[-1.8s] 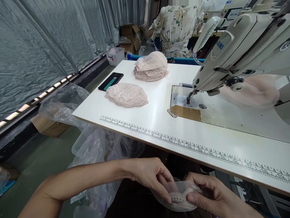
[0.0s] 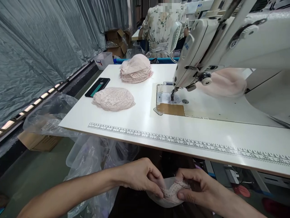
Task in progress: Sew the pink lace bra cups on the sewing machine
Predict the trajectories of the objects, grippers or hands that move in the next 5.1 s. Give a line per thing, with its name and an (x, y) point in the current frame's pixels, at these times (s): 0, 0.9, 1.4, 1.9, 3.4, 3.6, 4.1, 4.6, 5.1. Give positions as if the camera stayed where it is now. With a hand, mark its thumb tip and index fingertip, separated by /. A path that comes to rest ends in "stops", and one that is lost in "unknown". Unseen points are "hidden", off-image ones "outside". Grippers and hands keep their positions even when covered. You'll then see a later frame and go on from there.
pink lace bra cup with sheer lining: (169, 193) (168, 192) (166, 193) (166, 194) (156, 181) (139, 151) (122, 105) stops
pink lace bra cup with sheer lining: hidden hidden hidden hidden hidden (195, 165) (198, 168) (192, 194) (183, 187)
left hand: (169, 201)/(167, 195) (170, 201)/(166, 196) (171, 211)/(164, 198) (170, 203)/(164, 198) (170, 190)/(173, 172) (156, 131)/(151, 134) (226, 199)/(210, 162) (201, 196)/(187, 188) (191, 190)/(191, 192)
right hand: (175, 192)/(182, 194) (173, 198)/(179, 194) (171, 191)/(180, 200) (178, 196)/(179, 187) (180, 177)/(186, 187) (204, 168)/(202, 174) (200, 163)/(199, 164) (201, 182)/(203, 191) (200, 184)/(188, 176)

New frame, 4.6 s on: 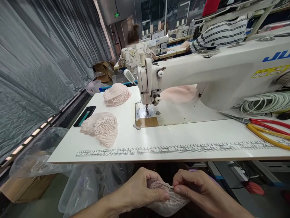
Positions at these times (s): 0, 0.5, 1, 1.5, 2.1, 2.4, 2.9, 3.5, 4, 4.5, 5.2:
pink lace bra cup with sheer lining: (167, 199) (162, 195) (161, 199) (163, 199) (158, 200) (161, 203) (165, 207) (162, 209) (157, 202) (156, 203) (156, 201)
left hand: (172, 198)/(165, 195) (168, 196)/(170, 199) (170, 201)/(169, 204) (173, 201)/(169, 202) (169, 204)/(162, 203) (175, 216)/(165, 203) outside/(151, 208) (161, 217)/(148, 210) (162, 208)/(150, 206) (162, 206)/(154, 206) (164, 204)/(155, 201)
right hand: (172, 185)/(177, 194) (174, 187)/(167, 182) (175, 181)/(179, 196) (187, 199)/(185, 203) (207, 191)/(200, 191) (173, 199)/(173, 200) (166, 196)/(180, 211) (161, 202)/(174, 213) (166, 198)/(170, 197) (164, 196)/(168, 203) (173, 202)/(167, 200)

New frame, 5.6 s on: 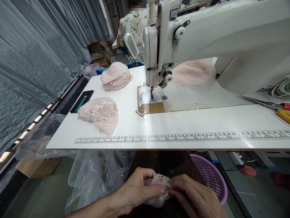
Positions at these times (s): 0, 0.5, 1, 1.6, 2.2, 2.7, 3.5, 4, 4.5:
pink lace bra cup with sheer lining: (159, 189) (160, 190) (162, 192) (162, 193) (162, 196) (163, 195) (155, 205) (135, 155) (143, 119)
left hand: (168, 192)/(160, 188) (166, 194)/(160, 190) (166, 196)/(156, 193) (166, 200)/(155, 196) (165, 206)/(157, 202) (159, 210)/(156, 197) outside/(156, 207) (147, 143)/(137, 141) (147, 109)/(144, 104)
right hand: (174, 189)/(170, 191) (175, 191)/(172, 196) (171, 182)/(175, 193) (170, 184)/(176, 194) (169, 190)/(166, 186) (172, 187)/(167, 183) (165, 201)/(160, 189) (152, 138)/(152, 135) (165, 98)/(158, 103)

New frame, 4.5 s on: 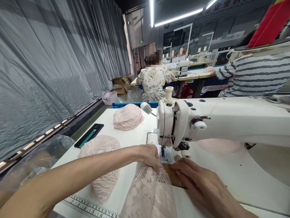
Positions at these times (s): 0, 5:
pink lace bra cup with sheer lining: (105, 177) (98, 183)
left hand: (157, 176)/(154, 168) (115, 160)/(111, 154)

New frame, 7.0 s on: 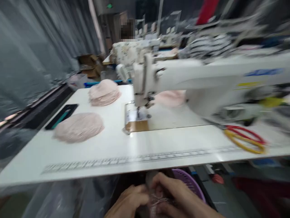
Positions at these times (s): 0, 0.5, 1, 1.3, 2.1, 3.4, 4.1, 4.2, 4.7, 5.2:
pink lace bra cup with sheer lining: (155, 200) (161, 203) (168, 207) (162, 211) (159, 217) outside outside outside outside outside

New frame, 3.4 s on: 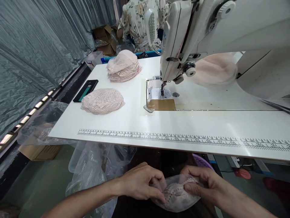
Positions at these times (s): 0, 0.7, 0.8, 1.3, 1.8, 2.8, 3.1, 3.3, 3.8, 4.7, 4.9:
pink lace bra cup with sheer lining: (177, 194) (172, 197) (175, 193) (190, 200) (189, 195) (174, 184) (176, 185) (179, 187) (176, 191) (173, 193) (173, 194)
left hand: (168, 201)/(166, 193) (165, 193)/(162, 195) (166, 197)/(164, 188) (173, 194)/(181, 186) (173, 212)/(161, 198) (163, 191)/(155, 184) (167, 201)/(171, 170) (177, 203)/(168, 190) (173, 205)/(170, 194) (170, 211)/(170, 196) (164, 208)/(172, 198)
right hand: (182, 184)/(186, 190) (184, 194)/(192, 198) (183, 194)/(193, 198) (192, 196)/(205, 208) (198, 193)/(210, 206) (181, 180)/(191, 191) (179, 181)/(188, 190) (180, 183)/(187, 192) (182, 196)/(185, 193) (181, 195)/(190, 196) (179, 191)/(187, 192)

